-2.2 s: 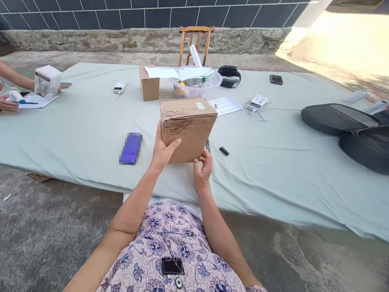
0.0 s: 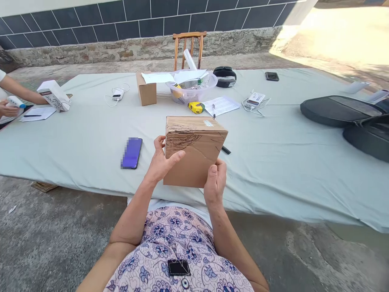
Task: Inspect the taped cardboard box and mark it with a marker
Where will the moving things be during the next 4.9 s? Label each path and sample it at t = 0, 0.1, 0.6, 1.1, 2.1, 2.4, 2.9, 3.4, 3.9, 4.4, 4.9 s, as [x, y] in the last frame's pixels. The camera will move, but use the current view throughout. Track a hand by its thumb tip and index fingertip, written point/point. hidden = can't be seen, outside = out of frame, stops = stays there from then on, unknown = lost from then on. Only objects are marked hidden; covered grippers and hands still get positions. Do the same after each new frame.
taped cardboard box with black scribbles: [193, 152] [194, 152] [177, 140] [209, 146] [180, 142] [181, 146] [183, 146] [183, 147] [179, 147] [176, 145] [178, 138]
left hand: [185, 151]/[167, 139] [184, 153]/[167, 139] [161, 138]/[161, 135] [157, 137]/[153, 131] [181, 151]/[158, 143] [183, 153]/[160, 144] [170, 146]/[155, 133] [182, 153]/[158, 133] [154, 152]/[148, 130] [148, 141]/[142, 142] [150, 148]/[146, 136]
right hand: [214, 165]/[209, 159] [216, 165]/[209, 158] [212, 166]/[218, 146] [237, 166]/[248, 145] [187, 150]/[210, 138] [195, 153]/[205, 146] [215, 152]/[218, 144] [198, 154]/[223, 142] [211, 156]/[225, 141] [208, 157]/[204, 150] [209, 156]/[214, 145]

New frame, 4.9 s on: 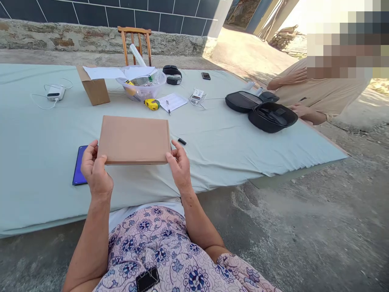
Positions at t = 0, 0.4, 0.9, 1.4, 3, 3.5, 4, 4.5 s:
taped cardboard box with black scribbles: [134, 140] [138, 142] [138, 138] [138, 137] [136, 145] [134, 144] [132, 144] [125, 143]
left hand: [104, 157]/[97, 144] [106, 162]/[97, 151] [108, 163]/[99, 157] [103, 149]/[105, 149] [97, 151]/[98, 153] unknown
right hand: [167, 152]/[170, 140] [168, 152]/[173, 138] [175, 149]/[173, 143] [170, 151]/[171, 141] [178, 149]/[173, 161] [177, 151]/[172, 161] [171, 153]/[168, 159] [161, 161]/[164, 158]

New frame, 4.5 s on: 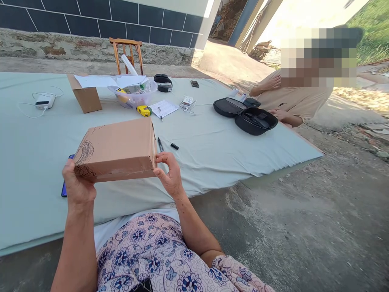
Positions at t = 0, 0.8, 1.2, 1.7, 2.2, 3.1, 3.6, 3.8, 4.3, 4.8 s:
taped cardboard box with black scribbles: [117, 151] [119, 161] [120, 160] [118, 165] [136, 184] [144, 171] [132, 175] [129, 172] [134, 167] [121, 169]
left hand: [71, 158]/[85, 153] [70, 159]/[86, 156] [72, 161]/[81, 160] unknown
right hand: [154, 168]/[157, 164] [154, 181]/[165, 139] [155, 186]/[165, 138] [158, 171]/[159, 145] [171, 155]/[160, 153] [178, 151]/[164, 143] [168, 165]/[159, 144] [163, 149]/[153, 139] [171, 153]/[156, 142] [153, 164]/[148, 151]

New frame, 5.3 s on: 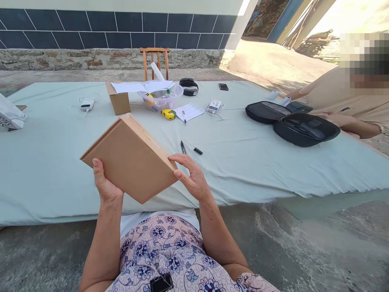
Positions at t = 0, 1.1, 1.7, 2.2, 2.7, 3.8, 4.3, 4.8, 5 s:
taped cardboard box with black scribbles: [130, 157] [155, 149] [157, 157] [164, 175] [153, 162] [158, 143] [149, 139] [156, 143] [158, 144]
left hand: [94, 158]/[103, 147] [140, 164]/[136, 148] [129, 158]/[138, 158] [131, 161]/[135, 172] unknown
right hand: [174, 170]/[167, 159] [193, 163]/[186, 153] [190, 180]/[181, 162] [196, 187]/[192, 149] [194, 157]/[193, 147] [181, 161]/[195, 140] [156, 177]/[183, 142] [183, 162]/[188, 147] [188, 158]/[187, 152]

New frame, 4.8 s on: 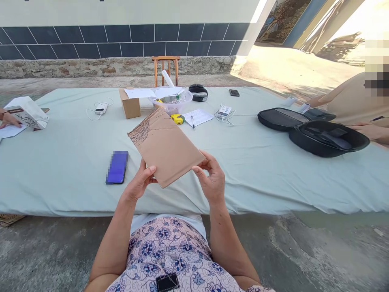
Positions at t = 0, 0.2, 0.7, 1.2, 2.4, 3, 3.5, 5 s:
taped cardboard box with black scribbles: [165, 146] [167, 146] [168, 155] [179, 167] [178, 169] [160, 172] [153, 159] [176, 149]
left hand: [154, 165]/[154, 151] [149, 161]/[153, 151] [140, 157]/[147, 145] [158, 174]/[152, 147] [165, 191]/[148, 148] [135, 162]/[138, 150] [121, 154]/[130, 146] [150, 158]/[152, 155]
right hand: [191, 165]/[196, 151] [197, 162]/[195, 156] [193, 163]/[192, 166] [207, 160]/[203, 159] [224, 166]/[201, 150] [191, 171]/[183, 156] [192, 170]/[187, 154] [187, 167]/[213, 145]

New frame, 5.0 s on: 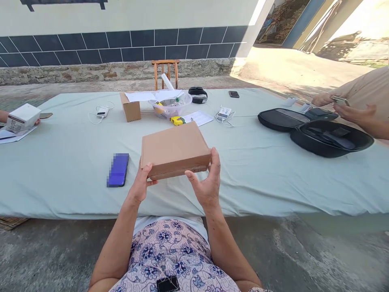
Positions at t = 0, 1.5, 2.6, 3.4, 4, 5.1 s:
taped cardboard box with black scribbles: [176, 151] [169, 158] [175, 163] [182, 160] [177, 172] [163, 150]
left hand: [150, 160]/[152, 158] [142, 159]/[136, 149] [143, 159]/[140, 156] [169, 188]/[156, 153] [151, 178]/[151, 156] [144, 164]/[146, 152]
right hand: [186, 169]/[212, 147] [201, 165]/[201, 154] [183, 178]/[188, 159] [195, 175]/[208, 150] [205, 184]/[206, 145] [190, 177]/[210, 147]

